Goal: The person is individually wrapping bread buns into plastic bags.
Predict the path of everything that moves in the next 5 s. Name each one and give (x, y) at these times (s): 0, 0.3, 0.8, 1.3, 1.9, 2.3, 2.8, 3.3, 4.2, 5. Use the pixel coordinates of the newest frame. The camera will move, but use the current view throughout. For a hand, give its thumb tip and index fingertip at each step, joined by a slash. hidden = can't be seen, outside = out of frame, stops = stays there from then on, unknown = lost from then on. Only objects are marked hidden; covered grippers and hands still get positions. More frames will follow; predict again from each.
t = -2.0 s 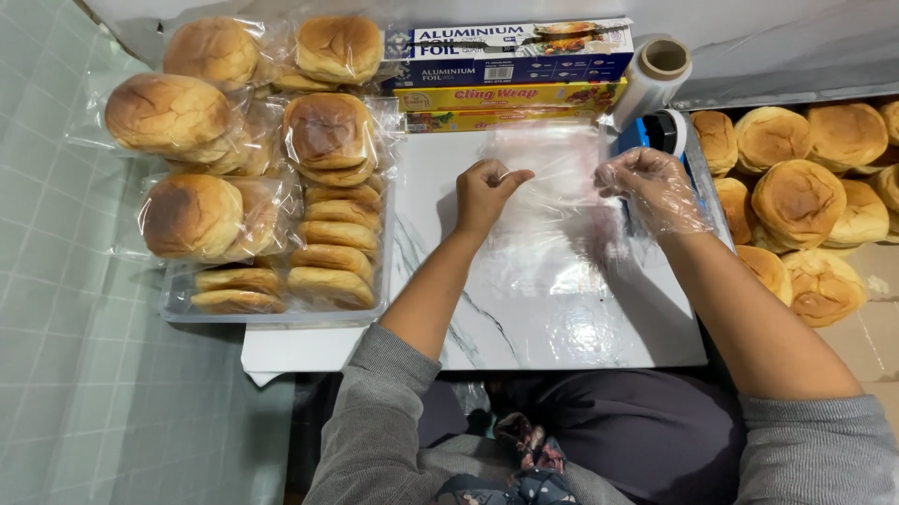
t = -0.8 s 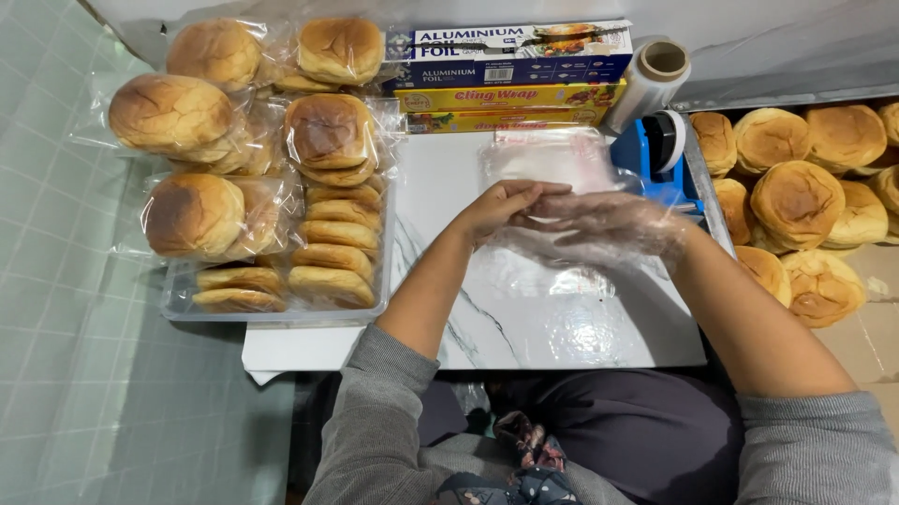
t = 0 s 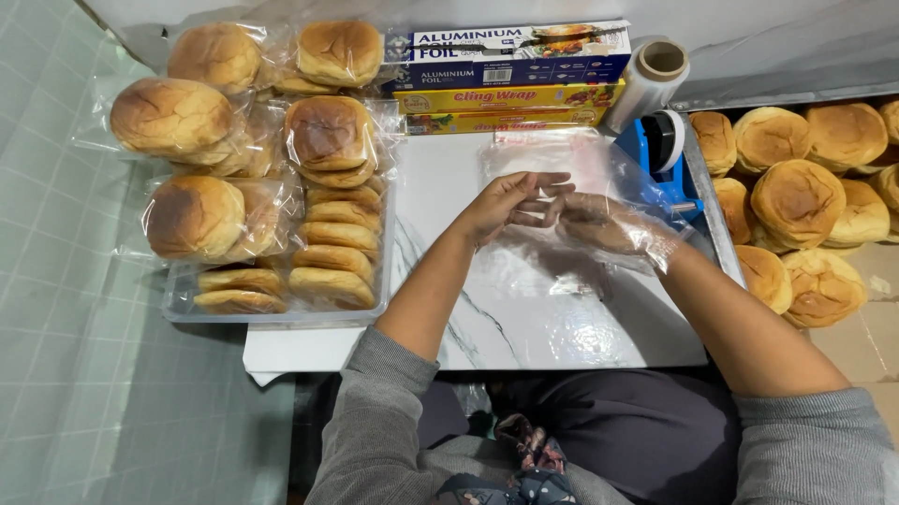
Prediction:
clear plastic bag: (579, 213) (582, 225) (563, 194) (560, 181) (563, 181) (568, 176) (583, 176) (588, 204) (585, 212) (570, 185)
left hand: (538, 172)/(565, 179) (544, 174)/(571, 184) (523, 160)/(548, 169) (501, 147)/(529, 152) (503, 147)/(530, 149) (516, 154)/(543, 155) (540, 183)/(535, 149) (566, 223)/(564, 178) (548, 183)/(551, 161) (523, 169)/(538, 158)
right hand: (560, 228)/(535, 214) (555, 238)/(524, 211) (565, 232)/(542, 227) (580, 231)/(570, 225) (585, 213)/(572, 210) (607, 188)/(590, 124) (619, 208)/(585, 131) (601, 196)/(578, 133) (584, 217)/(547, 161) (627, 189)/(601, 155)

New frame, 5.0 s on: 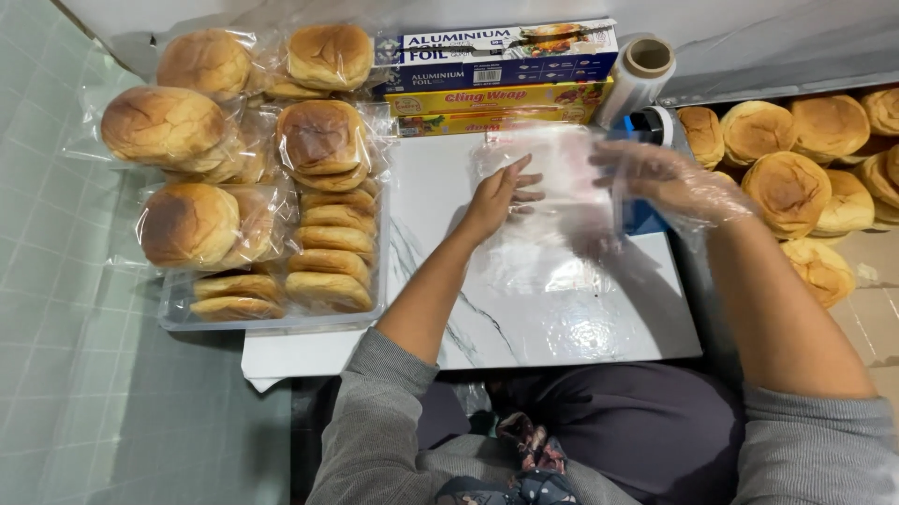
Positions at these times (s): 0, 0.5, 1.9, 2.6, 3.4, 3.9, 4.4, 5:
clear plastic bag: (562, 182) (547, 164) (556, 190) (563, 202) (554, 183) (527, 143) (563, 167) (565, 199)
round golden bread bun: (785, 192) (785, 192) (616, 183) (556, 200) (540, 179) (511, 151) (556, 177) (565, 213)
left hand: (515, 167)/(529, 157) (491, 156)/(505, 151) (517, 167)/(532, 163) (552, 201)/(552, 183) (535, 179)/(530, 177) (505, 156)/(513, 148) (519, 168)/(523, 151) (526, 168)/(526, 164)
right hand: (618, 184)/(592, 152) (783, 182)/(838, 175) (625, 188)/(615, 162) (569, 201)/(578, 173) (616, 154)/(610, 152) (615, 166)/(620, 150) (620, 159)/(608, 160) (601, 171)/(591, 168)

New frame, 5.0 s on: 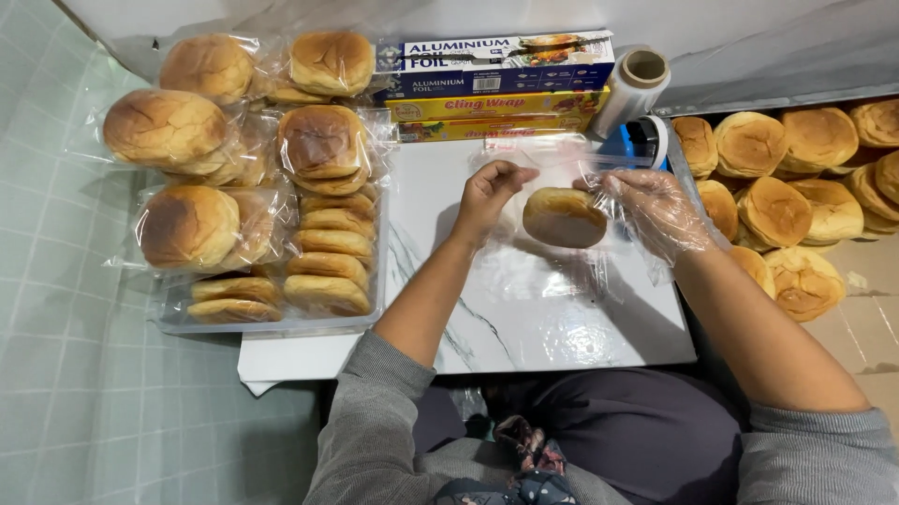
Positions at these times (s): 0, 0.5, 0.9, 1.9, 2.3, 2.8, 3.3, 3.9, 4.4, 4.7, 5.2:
clear plastic bag: (565, 203) (550, 191) (549, 184) (543, 202) (544, 200) (560, 183) (526, 196) (479, 178) (335, 106) (309, 121) (318, 126)
round golden bread bun: (565, 217) (546, 198) (541, 187) (543, 200) (545, 198) (565, 182) (526, 194) (480, 176) (329, 105) (305, 121) (315, 123)
left hand: (526, 173)/(526, 169) (504, 160)/(505, 164) (505, 163)/(504, 168) (521, 201)/(515, 187) (518, 195)/(513, 172) (548, 199)/(518, 153) (525, 177)/(523, 174) (469, 168)/(472, 163) (311, 111)/(312, 93) (286, 122)/(261, 143) (317, 148)/(240, 99)
right hand: (600, 176)/(590, 173) (608, 173)/(605, 169) (600, 177)/(600, 163) (563, 219)/(561, 209) (560, 235)/(555, 202) (577, 199)/(578, 173) (552, 215)/(551, 208) (560, 222)/(554, 215) (558, 226)/(553, 221) stops

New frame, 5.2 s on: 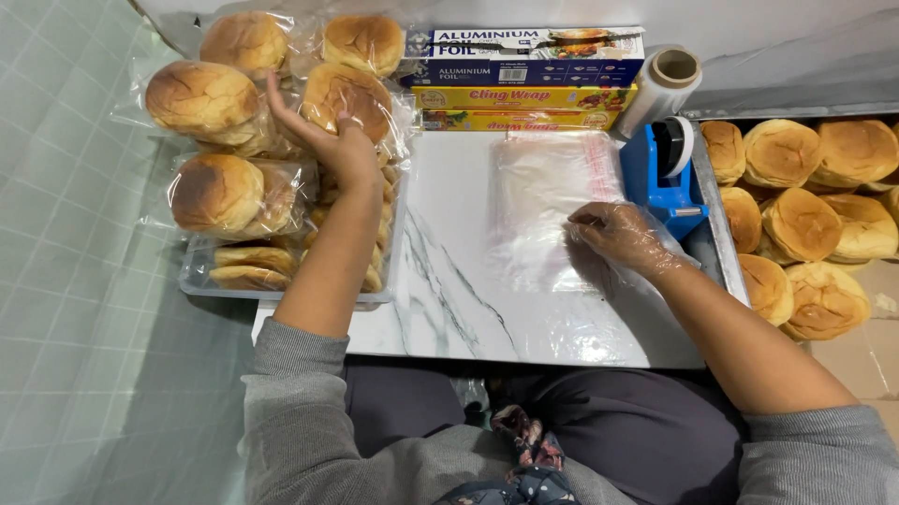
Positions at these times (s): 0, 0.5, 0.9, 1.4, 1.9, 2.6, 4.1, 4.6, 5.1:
clear plastic bag: (553, 212) (553, 212) (553, 212) (553, 212) (553, 212) (553, 212) (569, 179) (582, 175) (571, 200)
left hand: (345, 129)/(277, 75) (345, 163)/(364, 60) (423, 138)/(385, 80) (417, 164)/(367, 73) (434, 150)/(363, 60) (571, 228)/(582, 195) (545, 168)/(565, 154) (538, 164)/(523, 138) (559, 182)/(555, 172)
right hand: (574, 227)/(571, 223) (575, 228)/(569, 223) (575, 230)/(568, 223) (575, 229)/(569, 223) (593, 212)/(585, 200) (597, 230)/(595, 226) (631, 180)/(596, 175) (636, 182)/(643, 141) (616, 196)/(626, 188)

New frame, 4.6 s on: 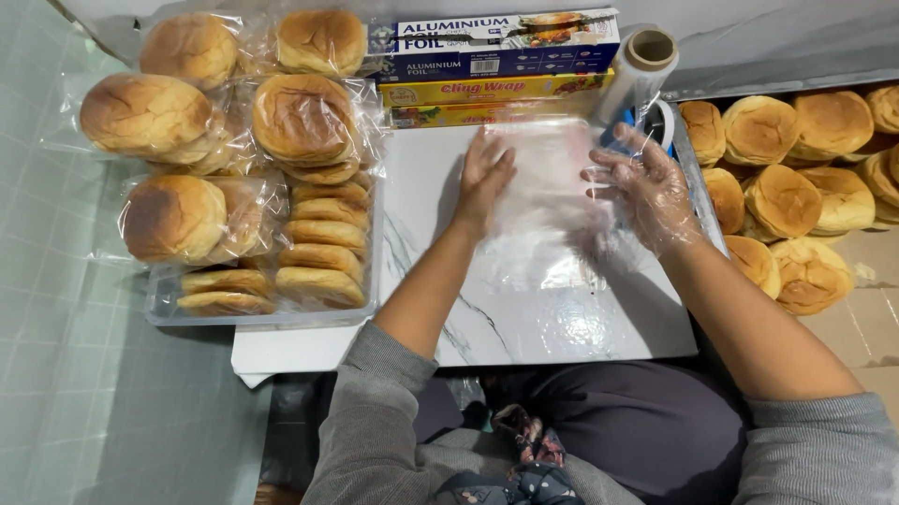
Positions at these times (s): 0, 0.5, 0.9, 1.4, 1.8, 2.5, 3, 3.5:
clear plastic bag: (559, 168) (550, 195) (553, 194) (558, 186) (561, 183) (569, 215) stops
left hand: (513, 159)/(496, 132) (536, 176)/(531, 166) (538, 179)/(525, 179) (530, 183)/(522, 170) (533, 188)/(532, 174) (544, 209)/(549, 171) (553, 236)/(562, 194) (550, 233)/(558, 183)
right hand: (614, 172)/(619, 128) (595, 187)/(604, 178) (598, 199)/(577, 180) (618, 169)/(584, 147) (647, 155)/(581, 158) (573, 183)/(546, 181) (606, 192)/(559, 166) (608, 184)/(562, 162)

